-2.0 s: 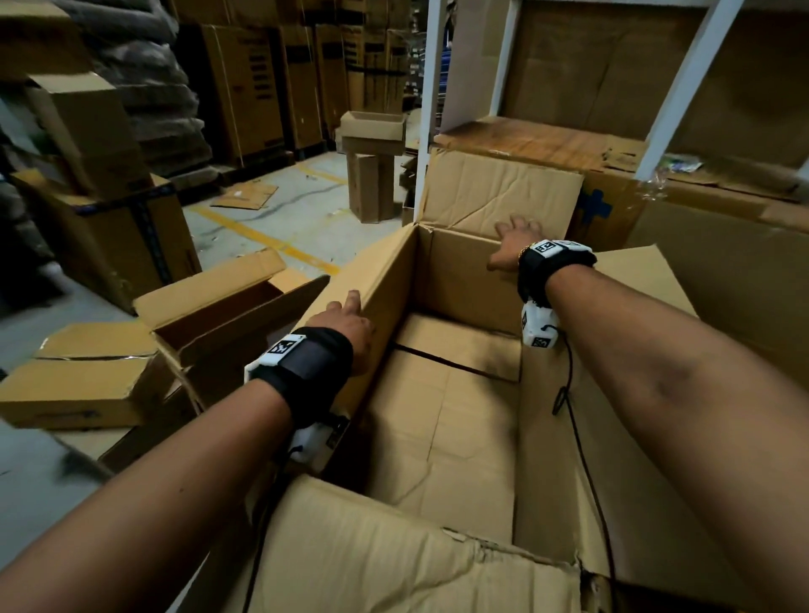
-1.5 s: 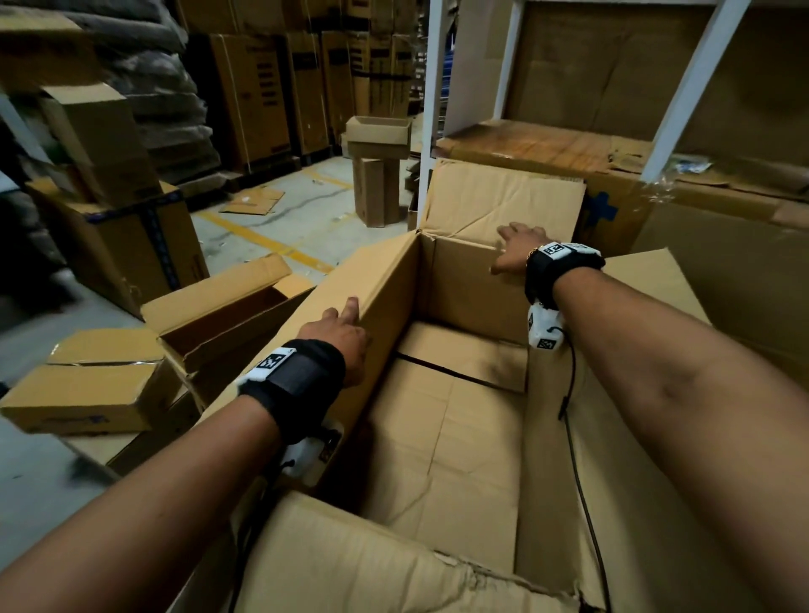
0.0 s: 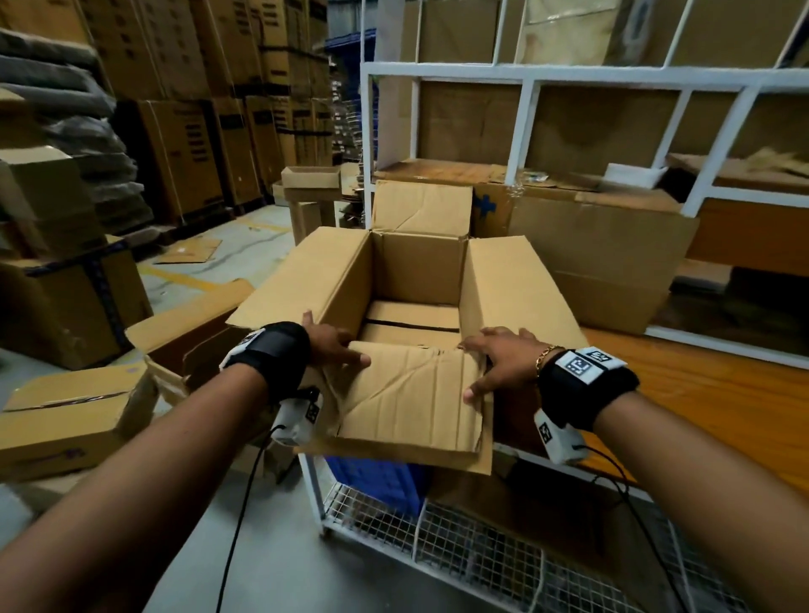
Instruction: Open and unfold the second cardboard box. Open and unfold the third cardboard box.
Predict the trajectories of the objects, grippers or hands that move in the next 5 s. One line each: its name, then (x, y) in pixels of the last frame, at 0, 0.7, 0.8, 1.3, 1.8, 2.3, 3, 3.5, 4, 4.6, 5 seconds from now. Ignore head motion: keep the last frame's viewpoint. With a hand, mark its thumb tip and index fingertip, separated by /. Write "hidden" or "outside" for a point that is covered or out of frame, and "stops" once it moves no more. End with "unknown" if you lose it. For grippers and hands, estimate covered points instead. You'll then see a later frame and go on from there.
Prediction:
large worn cardboard box: (411, 322) outside stops
medium cardboard box with yellow-blue tape and hazard labels: hidden outside outside outside outside outside outside (801, 388) (784, 390) (715, 363) (685, 374)
left hand: (370, 353)/(347, 347) (577, 322)/(552, 284) (646, 324)/(614, 285) outside outside outside outside outside/(789, 392) outside (729, 373)/(722, 375) (804, 373)/(720, 337)
right hand: (464, 396)/(458, 348) (623, 356)/(630, 310) (691, 374)/(701, 326) outside outside outside outside outside outside outside outside/(805, 328)

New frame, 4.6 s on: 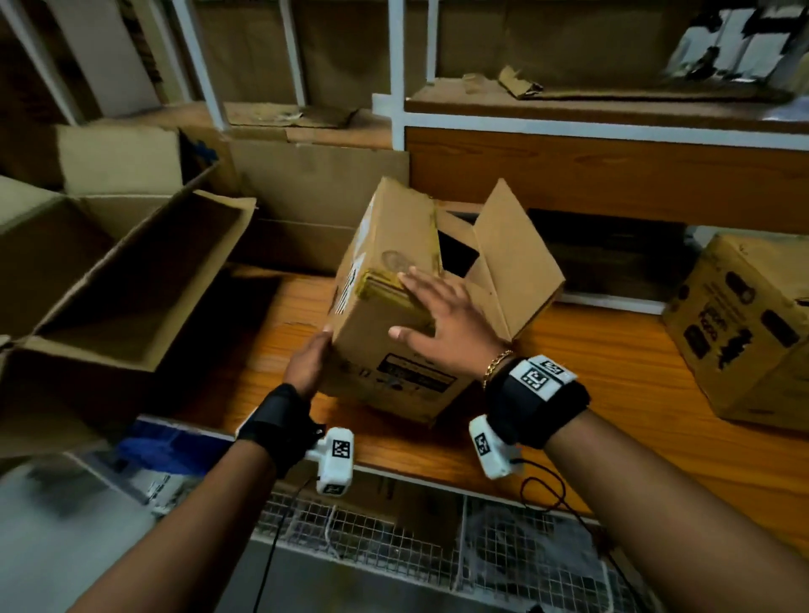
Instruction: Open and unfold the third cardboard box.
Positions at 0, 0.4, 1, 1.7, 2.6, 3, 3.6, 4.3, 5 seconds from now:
medium cardboard box with yellow-blue tape and hazard labels: (411, 310) (377, 324) (384, 324) (384, 317) (374, 311) (375, 318) (379, 324) stops
left hand: (331, 327)/(343, 327) (358, 321)/(313, 288) (280, 312)/(285, 335) (296, 313)/(301, 303) (358, 333)/(365, 320) (383, 353)/(349, 351) (415, 391)/(380, 388) (420, 388)/(384, 388) (422, 392)/(387, 388)
right hand: (394, 328)/(402, 271) (366, 320)/(379, 271) (424, 307)/(443, 279) (433, 255)/(439, 275) (409, 332)/(396, 327) (431, 319)/(427, 293) (457, 246)/(481, 218) (462, 276)/(483, 239) (472, 271)/(489, 238)

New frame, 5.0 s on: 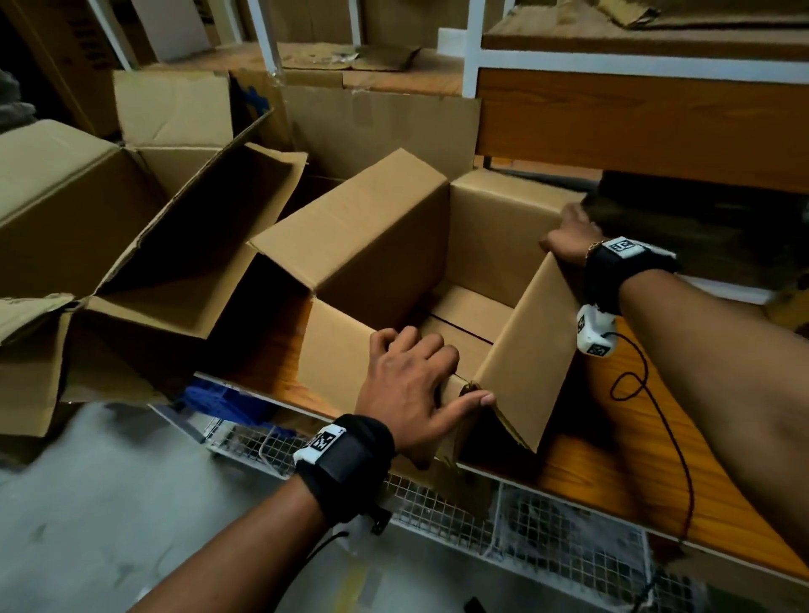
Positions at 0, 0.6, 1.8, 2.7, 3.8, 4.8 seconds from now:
medium cardboard box with yellow-blue tape and hazard labels: (430, 297) (460, 292) (447, 311) outside (64, 222) (62, 226)
left hand: (488, 389)/(446, 378) (578, 420)/(538, 365) (368, 344)/(332, 285) outside outside outside
right hand: (543, 244)/(566, 205) (535, 324)/(567, 269) (521, 374)/(559, 317) outside (15, 238)/(95, 214) (69, 255)/(134, 222)

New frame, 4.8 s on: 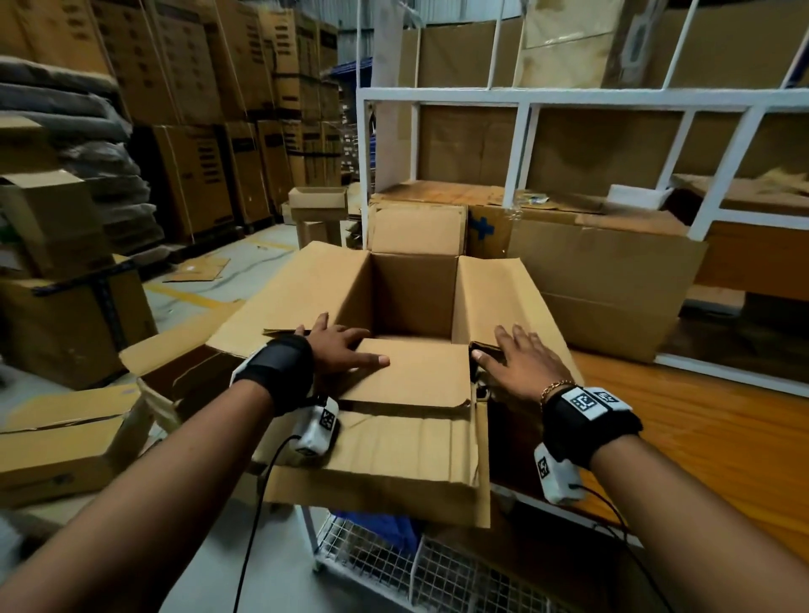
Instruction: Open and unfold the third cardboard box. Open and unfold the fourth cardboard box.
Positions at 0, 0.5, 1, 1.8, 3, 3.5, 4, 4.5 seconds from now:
medium cardboard box with yellow-blue tape and hazard labels: (411, 322) (410, 289) stops
left hand: (389, 361)/(367, 332) (489, 317)/(463, 271) outside outside outside outside outside outside
right hand: (476, 351)/(498, 325) (569, 314)/(585, 280) outside outside outside outside outside outside

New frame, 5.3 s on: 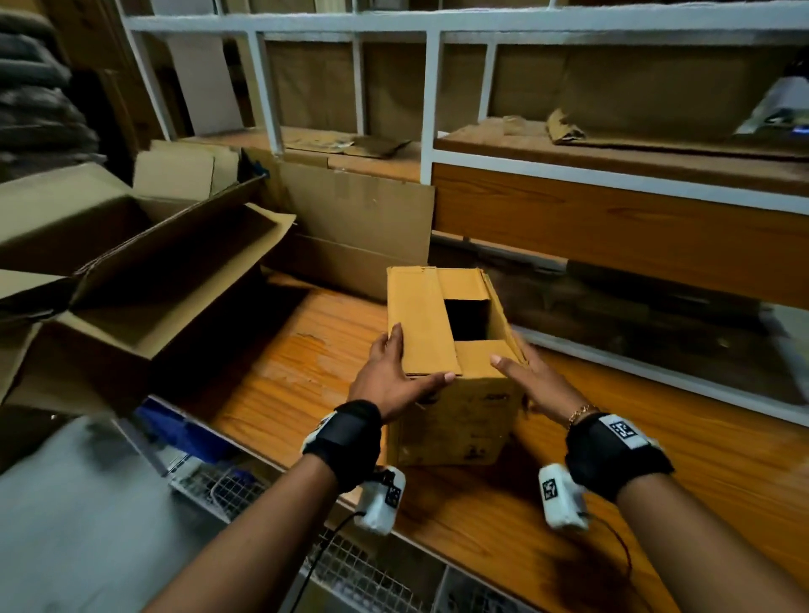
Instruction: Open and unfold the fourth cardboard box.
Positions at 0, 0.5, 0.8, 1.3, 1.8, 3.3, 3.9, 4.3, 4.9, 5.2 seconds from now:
small yellow-brown printed body wash box: (451, 367) (454, 365) (450, 369) (445, 380) (441, 373) (436, 357) (415, 360) (410, 365) (367, 327) (194, 154)
left hand: (446, 370)/(396, 324) (462, 378)/(411, 316) (410, 324)/(376, 286) (373, 341)/(374, 339) (397, 394)/(380, 360) (401, 377)/(386, 382) (394, 359)/(378, 319) (363, 371)/(355, 343) (317, 339)/(301, 299) (143, 214)/(106, 157)
right hand: (489, 354)/(508, 336) (483, 355)/(478, 343) (482, 355)/(477, 340) (491, 292)/(482, 323) (459, 407)/(460, 394) (472, 305)/(496, 275) (459, 376)/(485, 349) (451, 398)/(486, 367) (420, 351)/(447, 316) (279, 217)/(313, 161)

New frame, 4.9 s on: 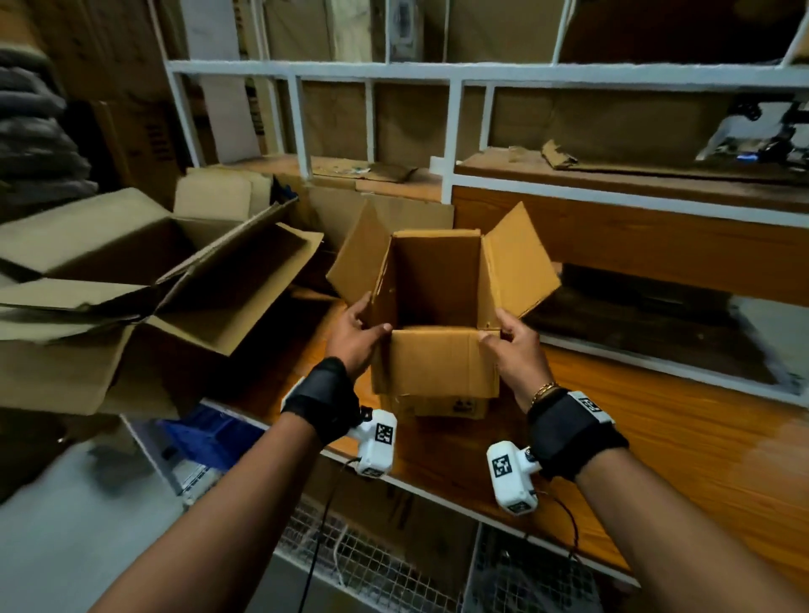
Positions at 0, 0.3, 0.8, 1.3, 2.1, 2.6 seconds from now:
small yellow-brown printed body wash box: (436, 316) (332, 179) (57, 81) (64, 149) (121, 251) (118, 246)
left hand: (391, 329)/(371, 298) (277, 225)/(244, 182) (8, 142)/outside (3, 166)/outside (82, 263)/(87, 245) (58, 225)/(62, 225)
right hand: (484, 332)/(499, 306) (390, 226)/(412, 184) (139, 146)/(166, 102) (114, 178)/(145, 152) (129, 260)/(180, 257) (147, 248)/(190, 226)

